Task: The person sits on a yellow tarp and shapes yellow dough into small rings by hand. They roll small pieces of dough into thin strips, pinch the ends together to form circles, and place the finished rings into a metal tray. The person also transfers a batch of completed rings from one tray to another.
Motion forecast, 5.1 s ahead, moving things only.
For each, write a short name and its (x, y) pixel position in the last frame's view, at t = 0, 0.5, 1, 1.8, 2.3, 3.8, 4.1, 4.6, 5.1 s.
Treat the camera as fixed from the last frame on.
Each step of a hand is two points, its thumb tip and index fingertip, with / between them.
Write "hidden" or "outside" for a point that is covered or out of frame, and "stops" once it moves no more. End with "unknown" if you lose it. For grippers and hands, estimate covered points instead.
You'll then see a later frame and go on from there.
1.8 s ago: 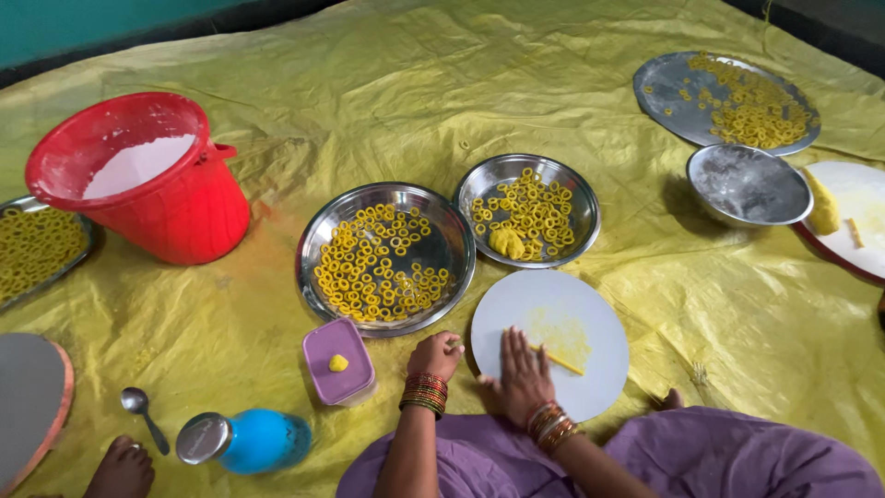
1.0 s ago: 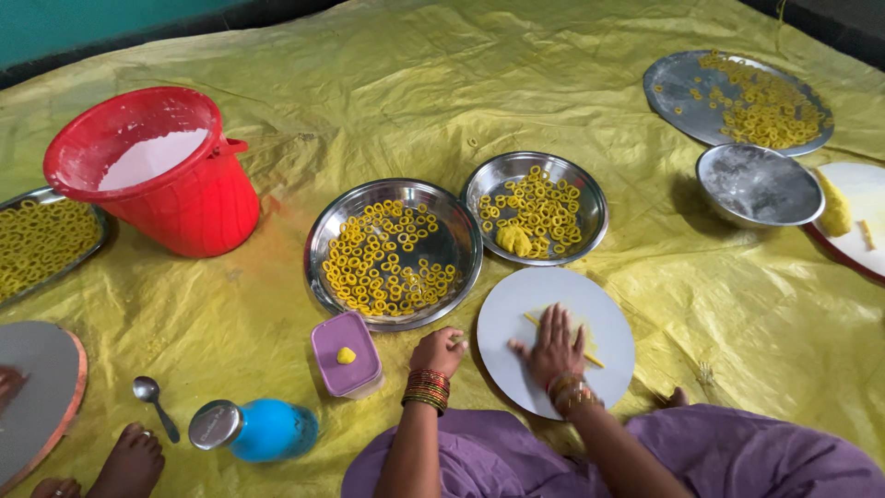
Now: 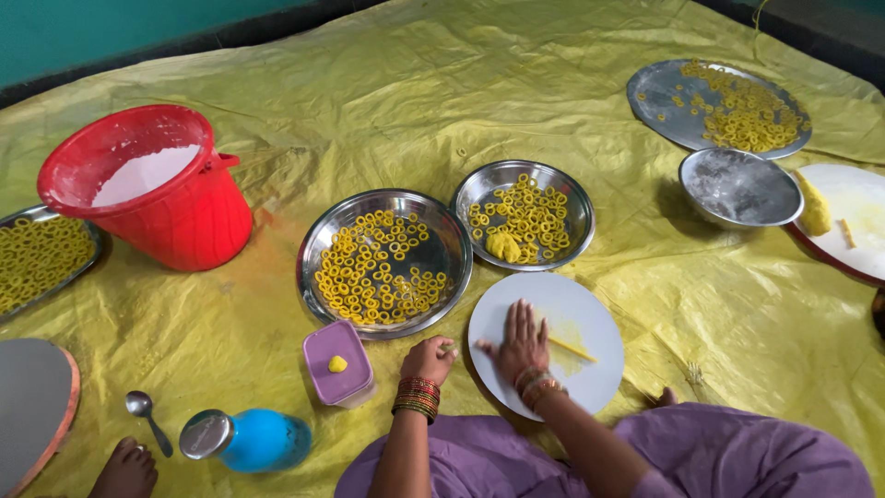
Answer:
thin yellow dough strip: (553, 342) (563, 335) (561, 332) (561, 354) (572, 337) (544, 333) (543, 357) (540, 330) (535, 333)
right hand: (478, 339)/(515, 301) (495, 318)/(532, 288) (497, 319)/(532, 286) (500, 358)/(540, 323) (526, 324)/(559, 295) (530, 333)/(566, 303) (535, 397)/(569, 354) (517, 323)/(552, 293) (511, 338)/(546, 306)

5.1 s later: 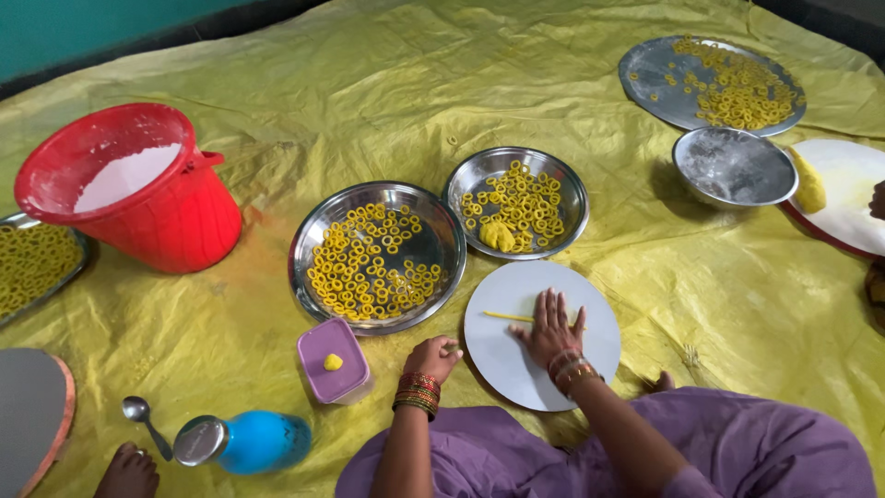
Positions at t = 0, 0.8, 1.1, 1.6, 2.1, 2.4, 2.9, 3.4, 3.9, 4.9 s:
thin yellow dough strip: (532, 320) (538, 317) (536, 344) (543, 333) (545, 316) (543, 335) (540, 322) (540, 315) (542, 324) (544, 342)
left hand: (462, 354)/(455, 344) (458, 351)/(452, 339) (461, 352)/(453, 340) (459, 351)/(452, 339) (460, 350)/(453, 339) (460, 348)/(454, 337) (447, 341)/(449, 330) (433, 332)/(437, 324) (445, 332)/(443, 327) (444, 335)/(441, 329)
right hand: (508, 326)/(543, 292) (501, 305)/(535, 273) (495, 376)/(529, 333) (506, 353)/(541, 312) (498, 301)/(532, 270) (470, 360)/(502, 316) (469, 340)/(490, 297) (474, 318)/(502, 281) (476, 333)/(505, 293) (497, 373)/(529, 330)

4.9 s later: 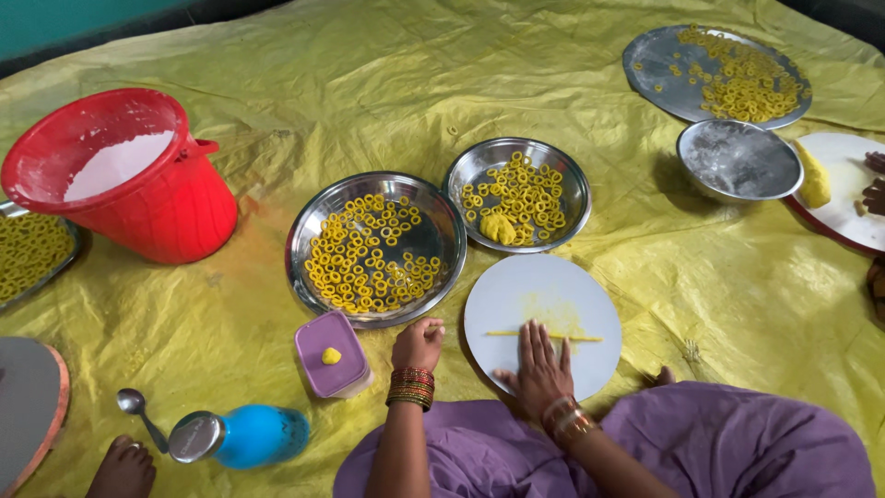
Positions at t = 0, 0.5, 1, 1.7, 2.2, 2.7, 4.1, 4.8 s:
thin yellow dough strip: (542, 336) (549, 316) (548, 307) (553, 315) (562, 322) (552, 343) (516, 344) (526, 342)
left hand: (442, 329)/(439, 323) (443, 329)/(440, 322) (443, 331)/(440, 324) (442, 336)/(438, 330) (493, 335)/(489, 322) (511, 346)/(509, 328) (452, 334)/(444, 321) (442, 345)/(438, 343)
right hand: (495, 367)/(527, 324) (503, 323)/(539, 287) (511, 301)/(546, 270) (519, 315)/(555, 282) (529, 326)/(567, 294) (552, 370)/(571, 341) (508, 391)/(537, 344) (516, 383)/(546, 339)

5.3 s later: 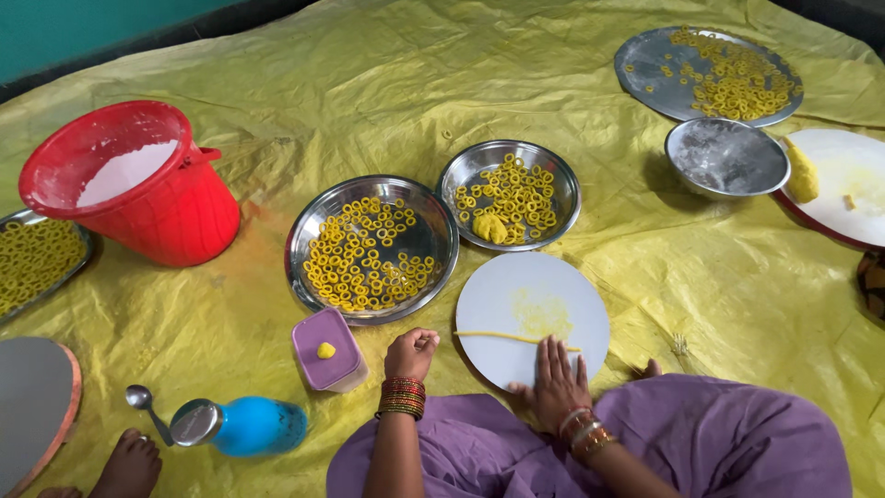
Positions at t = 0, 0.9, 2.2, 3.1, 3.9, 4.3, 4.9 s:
thin yellow dough strip: (519, 339) (521, 316) (525, 310) (532, 316) (528, 316) (529, 323) (529, 314)
right hand: (512, 379)/(545, 337) (520, 333)/(557, 298) (533, 325)/(571, 291) (546, 358)/(589, 328) (552, 342)/(590, 312) (551, 355)/(592, 322) (546, 332)/(584, 300)

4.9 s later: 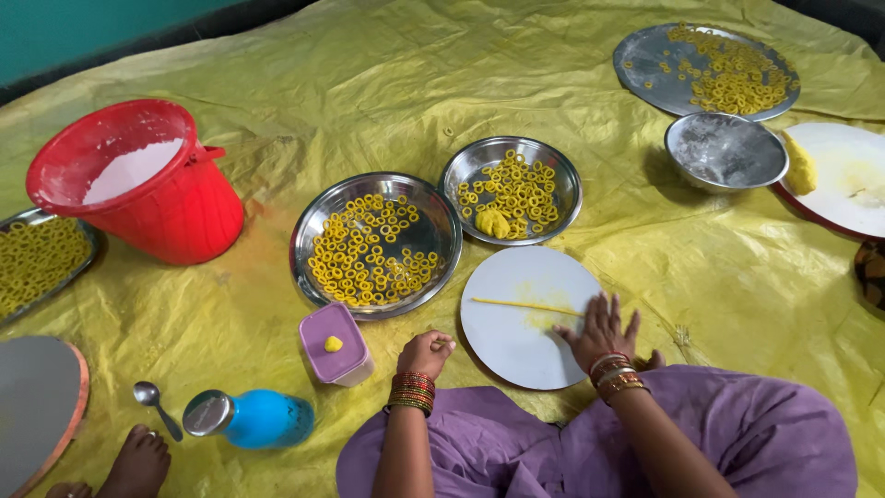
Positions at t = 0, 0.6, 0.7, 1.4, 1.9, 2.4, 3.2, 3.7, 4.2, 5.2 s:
thin yellow dough strip: (536, 307) (535, 303) (536, 297) (536, 310) (534, 312) (535, 332) (534, 328) (536, 329) (537, 316) (538, 326)
right hand: (554, 325)/(592, 293) (516, 325)/(548, 288) (516, 313)/(550, 277) (501, 330)/(531, 290) (496, 334)/(528, 296) (499, 373)/(527, 330) (485, 365)/(511, 318) (486, 362)/(510, 319) (466, 327)/(489, 286) (454, 342)/(466, 300)

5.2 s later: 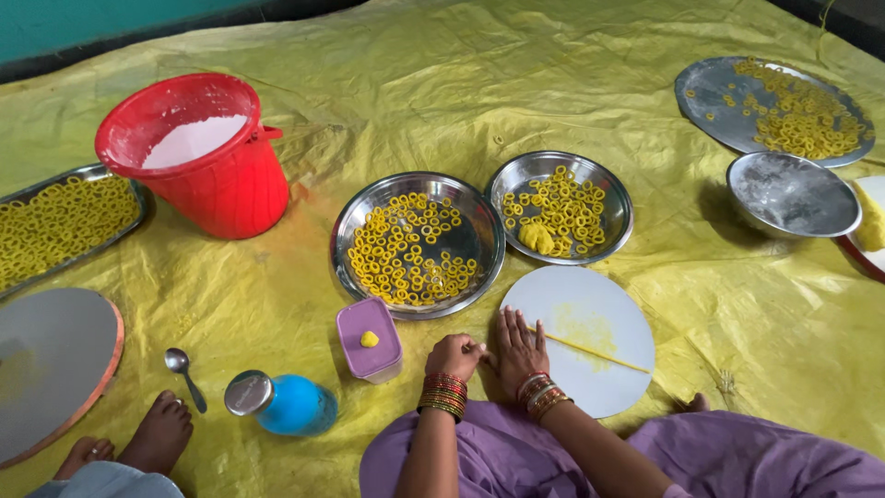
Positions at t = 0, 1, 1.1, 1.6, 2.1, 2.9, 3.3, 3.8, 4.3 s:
thin yellow dough strip: (575, 346) (585, 347) (583, 345) (576, 350) (601, 354) (594, 347) (598, 348) (598, 348) (610, 356)
left hand: (483, 347)/(475, 351) (480, 339)/(477, 342) (484, 342)/(483, 339) (509, 328)/(507, 328) (552, 337)/(550, 324) (557, 326)/(550, 310) (565, 331)/(568, 310) (557, 332)/(570, 306) (542, 328)/(526, 308)
right hand: (487, 350)/(504, 309) (508, 347)/(531, 304) (537, 346)/(554, 302) (619, 336)/(624, 313) (562, 361)/(560, 338) (570, 343)/(560, 338) (572, 341)/(560, 338) (573, 341)/(561, 342) (566, 357)/(561, 347)

